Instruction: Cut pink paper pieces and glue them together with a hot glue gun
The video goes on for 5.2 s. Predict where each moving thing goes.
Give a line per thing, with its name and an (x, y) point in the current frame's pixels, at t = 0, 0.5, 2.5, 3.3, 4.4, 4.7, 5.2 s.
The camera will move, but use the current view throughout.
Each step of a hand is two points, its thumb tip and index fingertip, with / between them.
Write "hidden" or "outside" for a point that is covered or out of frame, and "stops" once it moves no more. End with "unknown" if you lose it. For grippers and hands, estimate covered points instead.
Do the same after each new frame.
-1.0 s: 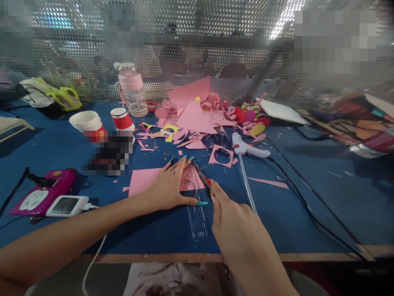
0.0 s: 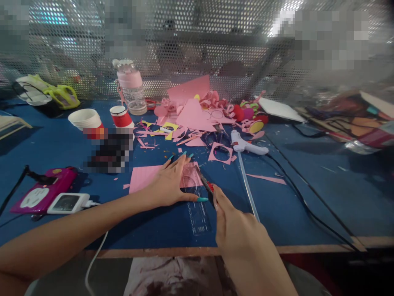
red and black utility knife: (209, 188) (211, 194) hidden (219, 137) (216, 146) (214, 146) (212, 151)
clear plastic stencil ruler: (195, 198) (195, 197) (195, 194) (176, 171) (167, 160) (166, 167) (165, 169)
long pink paper rectangle: (163, 177) (163, 177) (165, 178) (165, 175) (168, 168) stops
narrow pink paper strip: hidden hidden (198, 174) (198, 174) (200, 162) stops
left hand: (201, 201)/(191, 156) (200, 201)/(191, 155) (199, 197)/(189, 152) (194, 193)/(184, 149) (194, 174)/(181, 137) (192, 181)/(182, 139) (189, 182)/(179, 139)

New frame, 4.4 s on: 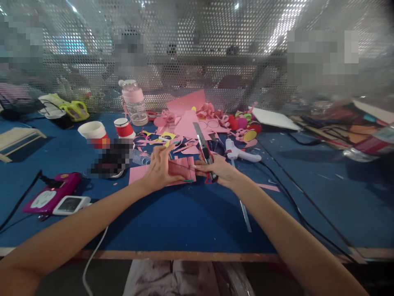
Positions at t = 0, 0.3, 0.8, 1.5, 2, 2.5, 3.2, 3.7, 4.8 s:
red and black utility knife: (206, 153) (205, 153) (202, 157) (204, 152) (205, 147) (205, 145) (203, 149) (202, 150) (212, 151)
clear plastic stencil ruler: (161, 166) (161, 173) (160, 174) (160, 171) (160, 172) (159, 185) stops
narrow pink paper strip: (192, 169) (192, 170) (190, 167) (189, 164) (190, 166) (189, 165) (189, 163) (191, 163) (195, 159)
left hand: (187, 180)/(174, 145) (186, 187)/(176, 147) (183, 188)/(173, 147) (182, 182)/(170, 160) (180, 183)/(174, 160) (174, 164)/(171, 166) (180, 176)/(174, 158) (180, 181)/(176, 158) (181, 180)/(177, 157)

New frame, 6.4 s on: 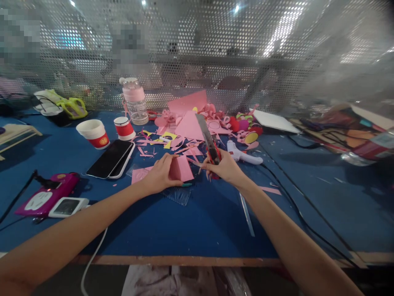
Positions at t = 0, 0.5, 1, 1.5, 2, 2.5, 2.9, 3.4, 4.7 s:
red and black utility knife: (210, 145) (207, 149) (208, 153) (211, 152) (212, 150) (211, 153) (208, 159) (207, 153) (214, 150)
long pink paper rectangle: (163, 173) (164, 176) (164, 177) (159, 176) (170, 163) (174, 161) (174, 170) (190, 173) (177, 166)
left hand: (183, 182)/(179, 157) (186, 189)/(184, 158) (186, 192)/(189, 168) (180, 185)/(187, 162) (178, 164)/(178, 150) (175, 160)/(179, 149) (179, 194)/(196, 183) (185, 203)/(208, 196) (188, 199)/(188, 179)
right hand: (197, 166)/(207, 160) (197, 159)/(203, 157) (199, 160)/(202, 159) (199, 157)/(201, 156) (199, 159)/(200, 156) (200, 160)/(203, 157) (199, 156)/(203, 162) (197, 167)/(206, 163) (201, 166)/(210, 161)

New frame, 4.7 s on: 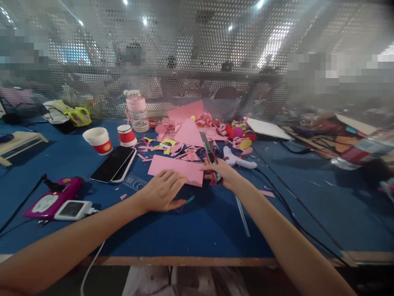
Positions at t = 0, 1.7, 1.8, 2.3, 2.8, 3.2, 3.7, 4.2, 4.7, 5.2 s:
red and black utility knife: (210, 155) hidden (199, 157) (203, 156) (202, 160) (202, 165) (205, 157) (196, 183) (195, 178) (196, 145)
clear plastic stencil ruler: (151, 190) (164, 198) (165, 202) (174, 181) (183, 182) (176, 193) (165, 196) (157, 184) (147, 179) (146, 203)
long pink paper rectangle: (177, 170) (193, 218) (193, 218) (193, 218) (193, 218) (192, 228) (176, 229) (182, 221) (196, 211) (184, 176)
left hand: (187, 200)/(186, 181) (162, 161)/(155, 155) (166, 167)/(162, 158) (165, 167)/(162, 156) (190, 179)/(199, 174) (198, 212)/(203, 185) (177, 229)/(191, 194) (173, 185)/(173, 168) (165, 169)/(161, 157) (175, 173)/(167, 163)

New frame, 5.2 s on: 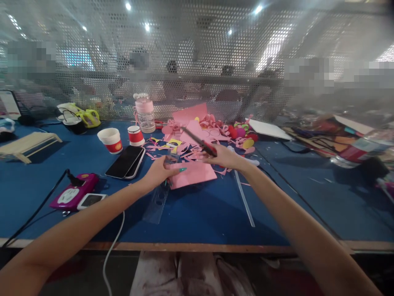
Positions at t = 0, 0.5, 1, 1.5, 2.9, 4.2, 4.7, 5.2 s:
red and black utility knife: (203, 144) (225, 144) (211, 157) (200, 165) (206, 159) (210, 160) stops
clear plastic stencil ruler: (158, 197) (166, 195) (159, 189) (162, 186) (181, 188) (184, 184) stops
long pink paper rectangle: (191, 173) (196, 161) (196, 196) (192, 217) (189, 214) (192, 219) stops
left hand: (184, 169)/(176, 161) (181, 164)/(173, 159) (163, 165)/(166, 161) (188, 190)/(176, 164) (194, 226)/(206, 193) (204, 225)/(204, 191) unknown
right hand: (201, 162)/(200, 156) (205, 153)/(218, 152) (202, 176)/(213, 167) (195, 186)/(205, 177) (198, 162)/(198, 165) (203, 177)/(215, 171) stops

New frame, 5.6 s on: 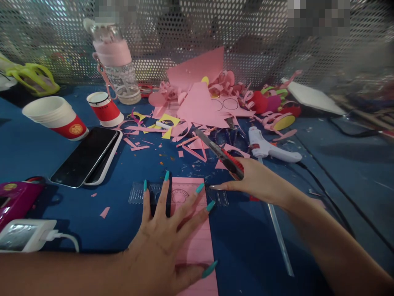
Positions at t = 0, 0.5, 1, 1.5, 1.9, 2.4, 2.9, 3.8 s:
left hand: (209, 269)/(212, 209) (208, 264)/(210, 209) (207, 265)/(210, 210) (208, 263)/(211, 208) (206, 264)/(211, 208) (205, 263)/(210, 208) (206, 264)/(211, 209) (205, 261)/(212, 207)

